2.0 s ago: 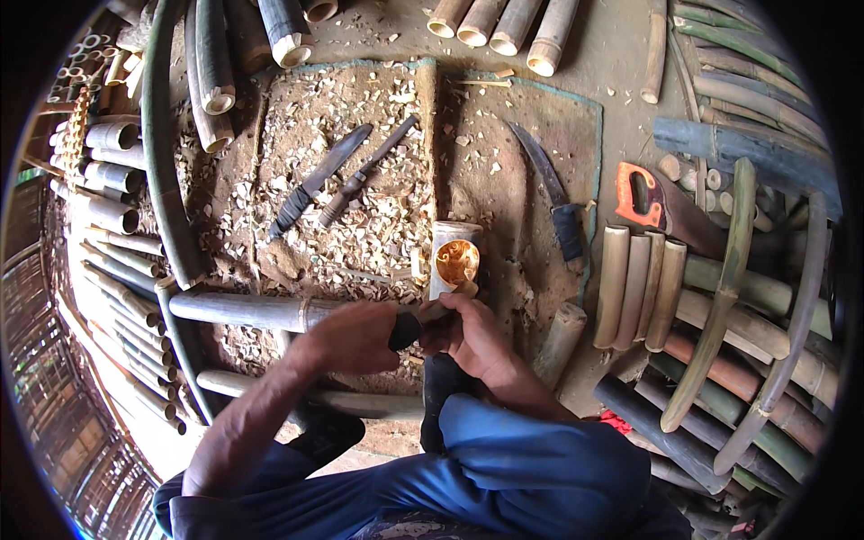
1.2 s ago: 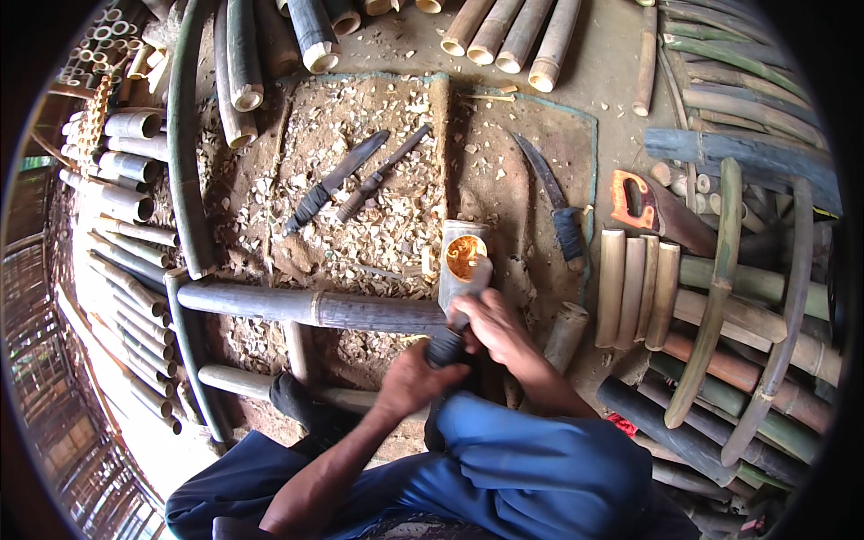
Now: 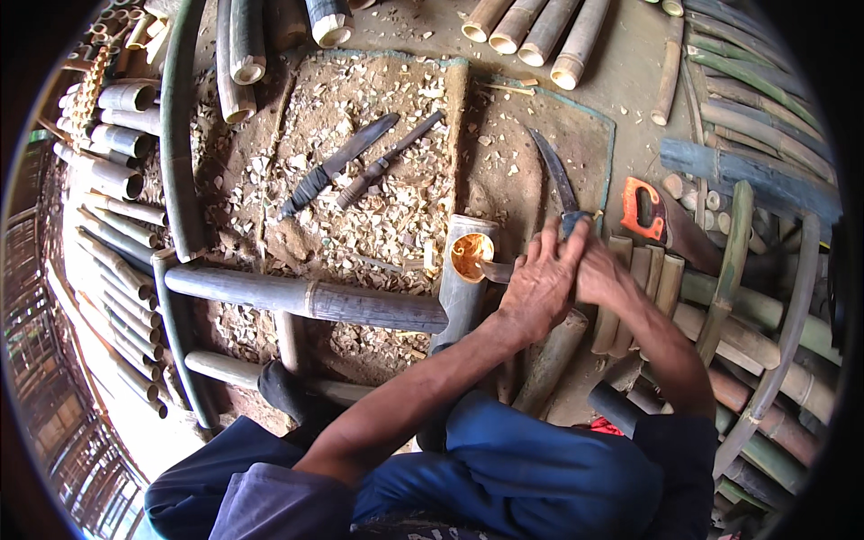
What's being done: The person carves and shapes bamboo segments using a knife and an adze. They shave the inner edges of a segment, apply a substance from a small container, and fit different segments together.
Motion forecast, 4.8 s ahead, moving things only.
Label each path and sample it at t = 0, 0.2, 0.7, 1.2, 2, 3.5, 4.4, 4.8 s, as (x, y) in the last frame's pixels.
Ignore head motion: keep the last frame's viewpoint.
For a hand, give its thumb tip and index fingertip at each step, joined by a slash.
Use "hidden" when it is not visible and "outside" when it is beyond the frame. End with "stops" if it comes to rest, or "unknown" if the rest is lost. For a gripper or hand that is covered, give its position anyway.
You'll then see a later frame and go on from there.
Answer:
hooked carving knife with black-wrapped wooden handle: (520, 275) (514, 285) (508, 286) (502, 283) (501, 293) (524, 299) (525, 324) (525, 324)
narrow chisel with wooden handle: (386, 159) (386, 159) (386, 159) (386, 159) (386, 159) (386, 159) (399, 161) (557, 260)
thick, worn bamboo segment mallet: (549, 364) (549, 364) (549, 364) (549, 364) (549, 364) (549, 364) (549, 364) (563, 376)
left hand: (559, 292)/(591, 223) (551, 291)/(575, 214) (550, 301)/(576, 225) (550, 302)/(558, 217) (533, 332)/(558, 279) (356, 193)/(344, 166) (403, 86)/(401, 103) (605, 308)/(594, 245)
right hand: (554, 277)/(550, 259) (552, 281)/(549, 263) (548, 297)/(539, 270) (545, 290)/(535, 267) (514, 326)/(514, 312) (504, 310)/(529, 294) (532, 374)/(566, 369) (524, 402)/(560, 379)

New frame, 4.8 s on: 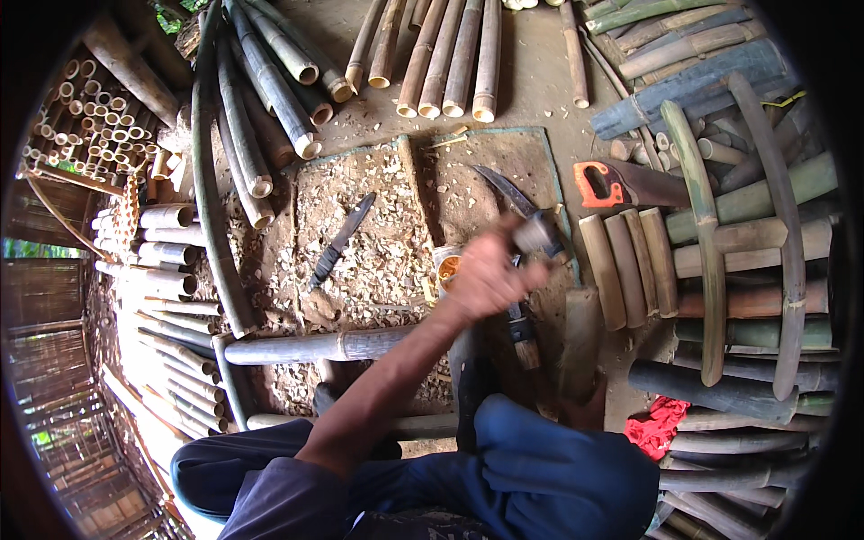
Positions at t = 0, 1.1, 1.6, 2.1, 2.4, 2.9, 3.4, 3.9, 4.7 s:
narrow chisel with wooden handle: (510, 250) (504, 287) (500, 289) (503, 231) (506, 235) (481, 238) (478, 271) (402, 248) (411, 257)
thick, worn bamboo segment mallet: (579, 358) (638, 317) (588, 299) (609, 306) (635, 263) (536, 246) (507, 250) (481, 223) (381, 213)
left hand: (551, 263)/(527, 223) (538, 294)/(533, 281) (528, 297)/(525, 276) (537, 237)/(525, 244) (536, 238)/(521, 247) (514, 250)/(508, 252) (503, 279)/(512, 263) (375, 220)/(384, 227) (392, 233)/(395, 245)
right hand: (558, 400)/(590, 369) (597, 374)/(655, 319) (564, 363)/(625, 303) (588, 352)/(642, 296) (603, 301)/(658, 245) (556, 297)/(568, 204) (538, 303)/(528, 203) (538, 287)/(500, 171) (445, 247)/(351, 173)

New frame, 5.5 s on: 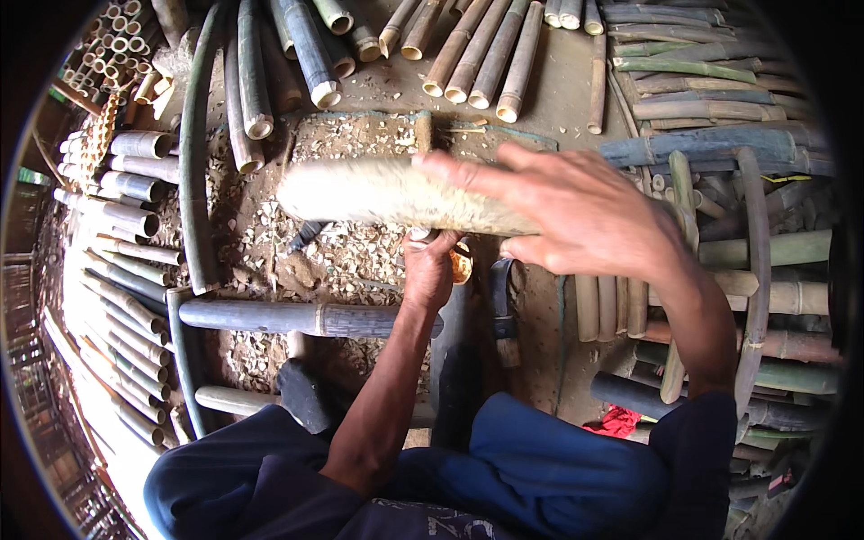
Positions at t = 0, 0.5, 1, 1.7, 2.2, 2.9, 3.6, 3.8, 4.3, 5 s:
narrow chisel with wooden handle: (433, 240) (458, 233) (440, 262) (434, 261) (426, 251) (413, 238) (426, 246) (429, 249) (438, 255) (427, 243)
thick, worn bamboo segment mallet: (466, 200) (495, 165) (506, 201) (461, 195) (471, 235) (502, 224) (429, 240) (460, 235) (453, 211) (475, 206)
left hand: (457, 228)/(445, 202) (486, 224)/(485, 221) (466, 244)/(472, 240) (451, 246)/(456, 247) (449, 247)/(454, 237) (405, 207)/(413, 214) (397, 245)/(401, 218) (407, 249)/(411, 218) (461, 236)/(456, 217) (439, 224)/(442, 223)
right hand: (519, 248)/(438, 171) (536, 253)/(497, 135) (531, 258)/(511, 151) (517, 266)/(454, 176) (512, 269)/(440, 185) (539, 286)/(497, 181) (492, 269)/(407, 210) (489, 251)/(389, 216) (513, 266)/(429, 185) (519, 262)/(459, 161)

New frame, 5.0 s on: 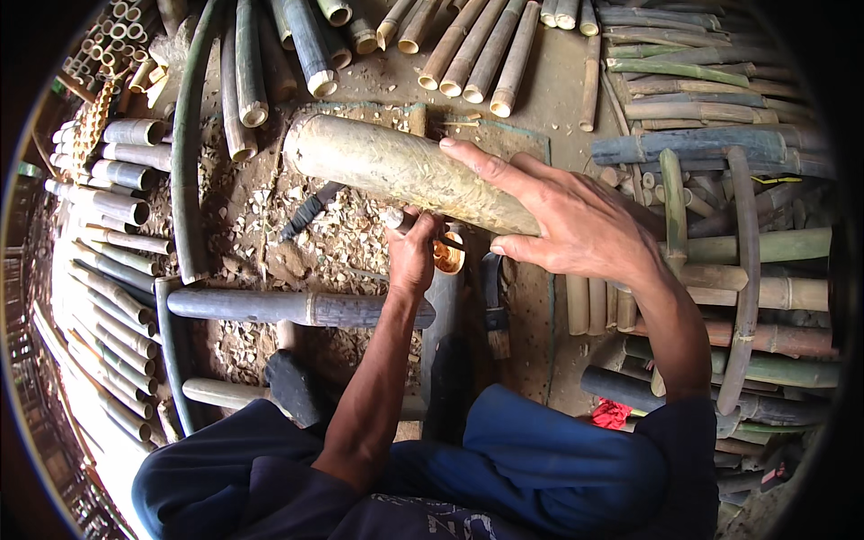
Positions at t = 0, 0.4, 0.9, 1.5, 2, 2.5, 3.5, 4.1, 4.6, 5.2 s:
narrow chisel with wooden handle: (420, 231) (421, 238) (423, 248) (420, 247) (447, 252) (473, 258) (475, 261) (448, 257) (427, 253) (477, 266)
thick, worn bamboo segment mallet: (473, 189) (465, 214) (470, 213) (455, 200) (473, 221) (514, 225) (533, 249) (507, 245) (521, 229) (537, 256)
left hand: (433, 212)/(435, 211) (432, 224)/(431, 204) (439, 222)/(440, 216) (428, 229)/(431, 219) (468, 235)/(466, 227) (495, 242)/(497, 231) (506, 248)/(508, 243) (474, 242)/(468, 232) (463, 251)/(454, 244) (516, 275)/(525, 255)
right hand: (515, 246)/(458, 144) (498, 249)/(420, 183) (516, 254)/(454, 179) (506, 259)/(440, 174) (521, 258)/(455, 181) (552, 289)/(533, 190) (545, 314)/(554, 223) (533, 314)/(535, 222) (546, 316)/(558, 215) (541, 323)/(574, 238)

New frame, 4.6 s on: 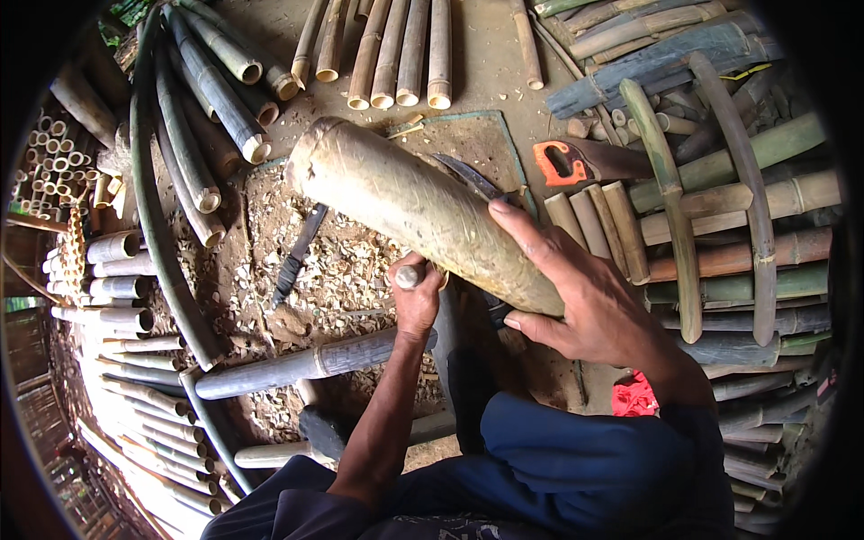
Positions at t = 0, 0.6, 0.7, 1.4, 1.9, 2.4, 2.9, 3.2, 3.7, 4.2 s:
narrow chisel with wooden handle: (414, 278) (464, 278) (468, 271) (450, 265) (466, 244) (482, 224) (482, 228) (471, 236) (459, 239) (487, 294)
thick, worn bamboo segment mallet: (479, 243) (509, 263) (507, 248) (493, 244) (490, 263) (593, 306) (609, 269) (575, 247) (545, 233) (588, 285)
left hand: (448, 266)/(438, 260) (505, 275)/(509, 252) (499, 274)/(503, 254) (482, 248)/(483, 237) (478, 262)/(481, 244) (522, 226)/(517, 225) (520, 238)/(510, 237) (507, 248)/(498, 250) (488, 257)/(478, 256) (518, 305)/(519, 284)
right hand: (534, 321)/(513, 217) (533, 327)/(541, 233) (531, 319)/(544, 222) (524, 311)/(521, 218) (522, 320)/(527, 231) (587, 359)/(621, 297) (579, 305)/(626, 246) (566, 292)/(605, 213) (546, 295)/(590, 199) (574, 340)/(617, 269)

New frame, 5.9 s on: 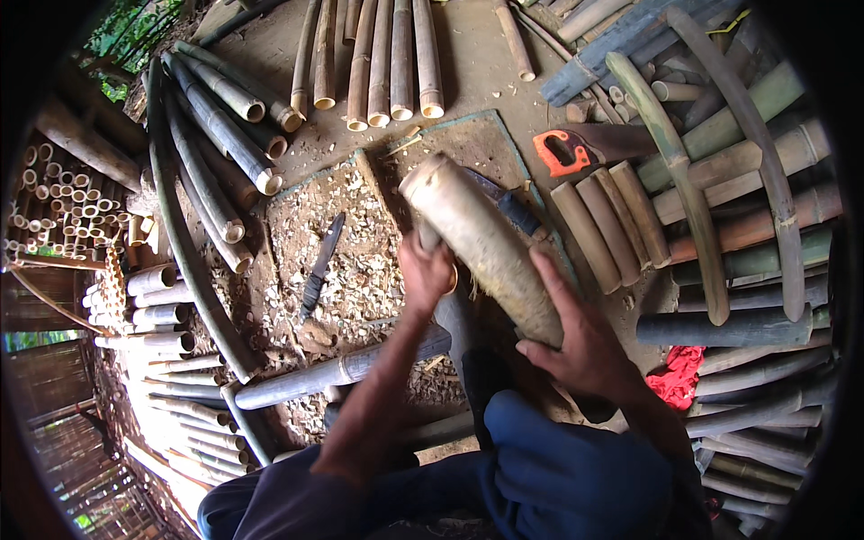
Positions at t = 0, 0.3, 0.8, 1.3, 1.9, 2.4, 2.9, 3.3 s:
narrow chisel with wooden handle: (429, 248) (453, 230) (443, 246) (433, 263) (420, 261) (417, 256) (406, 254) (408, 275)
thick, worn bamboo segment mallet: (513, 277) (542, 225) (442, 260) (478, 248) (500, 258) (482, 271) (553, 297) (525, 281)
left hand: (448, 244)/(443, 237) (480, 239)/(480, 235) (443, 263)/(447, 243) (459, 264)/(460, 245) (447, 251)/(449, 254) (445, 247)/(447, 245) (418, 229)/(423, 227) (418, 248)/(431, 255)
right hand: (529, 345)/(542, 248) (537, 303)/(574, 200) (491, 322)/(458, 234) (503, 323)/(506, 217) (517, 330)/(527, 232) (508, 337)/(509, 238) (548, 345)/(578, 273) (531, 335)/(551, 253)

